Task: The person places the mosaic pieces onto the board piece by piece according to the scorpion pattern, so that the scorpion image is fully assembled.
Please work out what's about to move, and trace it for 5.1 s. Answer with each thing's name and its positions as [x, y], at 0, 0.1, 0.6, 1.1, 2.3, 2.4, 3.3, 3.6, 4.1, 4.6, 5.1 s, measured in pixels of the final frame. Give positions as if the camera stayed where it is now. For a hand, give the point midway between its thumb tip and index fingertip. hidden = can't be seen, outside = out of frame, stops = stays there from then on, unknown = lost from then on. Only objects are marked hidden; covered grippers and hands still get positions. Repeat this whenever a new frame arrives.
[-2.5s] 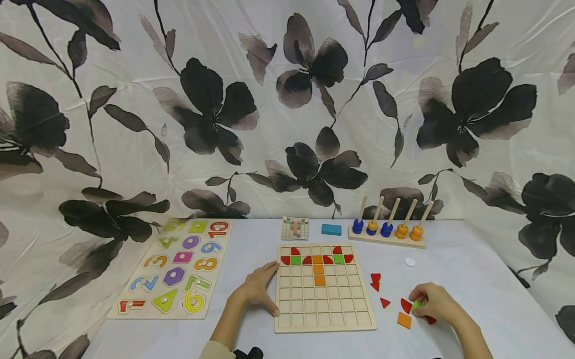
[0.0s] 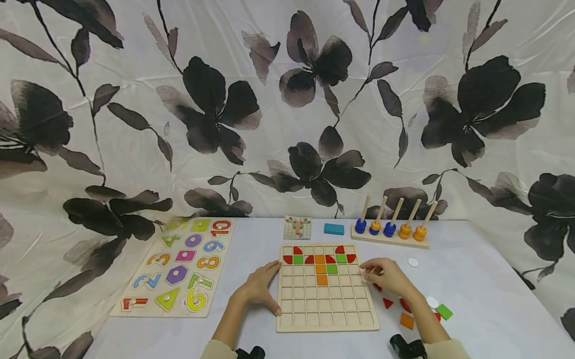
green square tile: [445, 312] [445, 312] [445, 312] [444, 310] [385, 263] [371, 259] [309, 260] [308, 267] stops
right hand: [353, 271] [367, 273] [424, 292] [433, 308] [374, 260] [360, 256] [301, 257] [298, 262] [294, 268] [300, 268] [340, 260]

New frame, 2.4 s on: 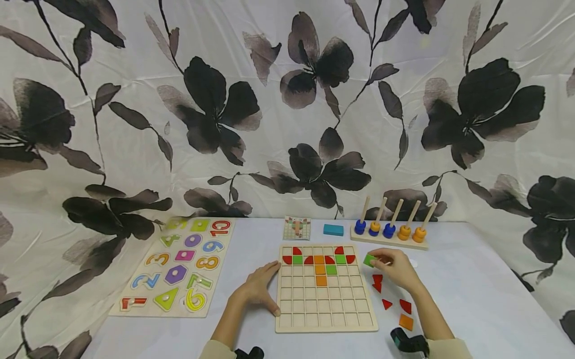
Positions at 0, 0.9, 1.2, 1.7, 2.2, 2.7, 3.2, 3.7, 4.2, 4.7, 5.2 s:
green square tile: [370, 260] [309, 260] [307, 267] stops
right hand: [360, 257] [300, 257] [297, 262] [293, 268] [299, 269] [339, 260] [401, 284] [412, 310] [418, 306] [420, 317] [416, 316]

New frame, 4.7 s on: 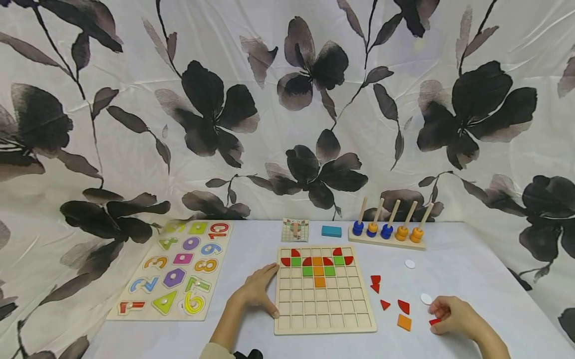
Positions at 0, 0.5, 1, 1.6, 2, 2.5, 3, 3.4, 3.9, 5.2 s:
red quarter-circle tile: [435, 322] [432, 316] [426, 313] [345, 271] [328, 273] [330, 278] stops
right hand: [419, 317] [414, 316] [408, 311] [338, 267] [322, 267] [318, 273] [316, 277] [317, 279] [319, 282] [343, 270]

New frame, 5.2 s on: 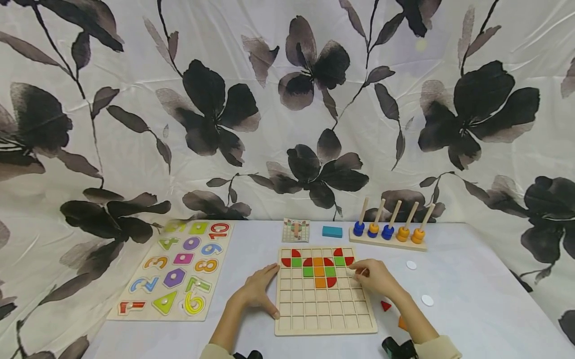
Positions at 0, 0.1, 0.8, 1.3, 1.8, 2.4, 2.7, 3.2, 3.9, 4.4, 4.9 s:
red quarter-circle tile: [405, 307] [405, 307] [405, 307] [405, 307] [405, 307] [403, 305] [406, 305] [400, 298] [333, 269] [311, 275] [308, 280]
right hand: [344, 271] [355, 274] [397, 301] [407, 297] [398, 293] [386, 302] [390, 304] [386, 300] [325, 264] [304, 270] [298, 280]

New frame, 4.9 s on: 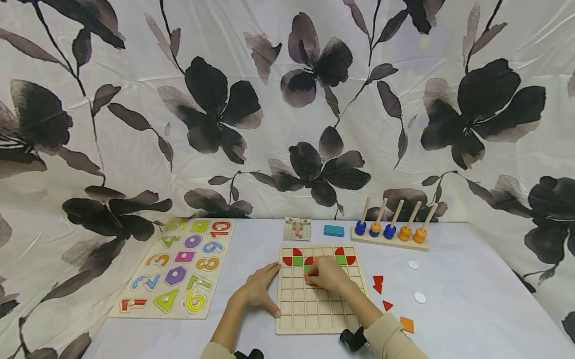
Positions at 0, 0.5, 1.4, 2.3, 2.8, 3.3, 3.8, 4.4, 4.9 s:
orange square tile: [407, 324] [407, 324] [407, 324] [407, 321] [402, 310] [389, 294] [354, 279] [324, 285] [321, 291]
right hand: [299, 279] [301, 283] [360, 277] [391, 318] [387, 309] [376, 289] [345, 271] [318, 279] [307, 286]

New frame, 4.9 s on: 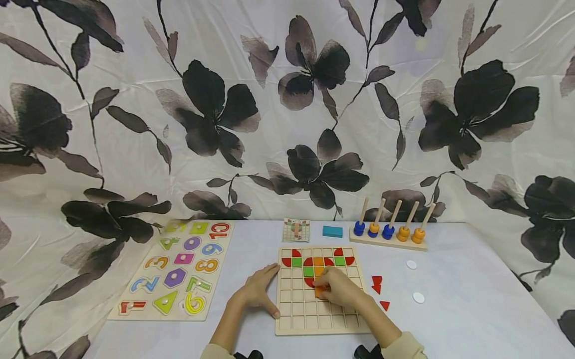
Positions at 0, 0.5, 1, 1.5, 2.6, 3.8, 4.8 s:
white round eye piece: [411, 264] [411, 264] [411, 264] [411, 264] [404, 255] [395, 255] [306, 247]
right hand: [306, 287] [313, 295] [354, 277] [406, 265] [393, 253] [388, 252] [301, 241]

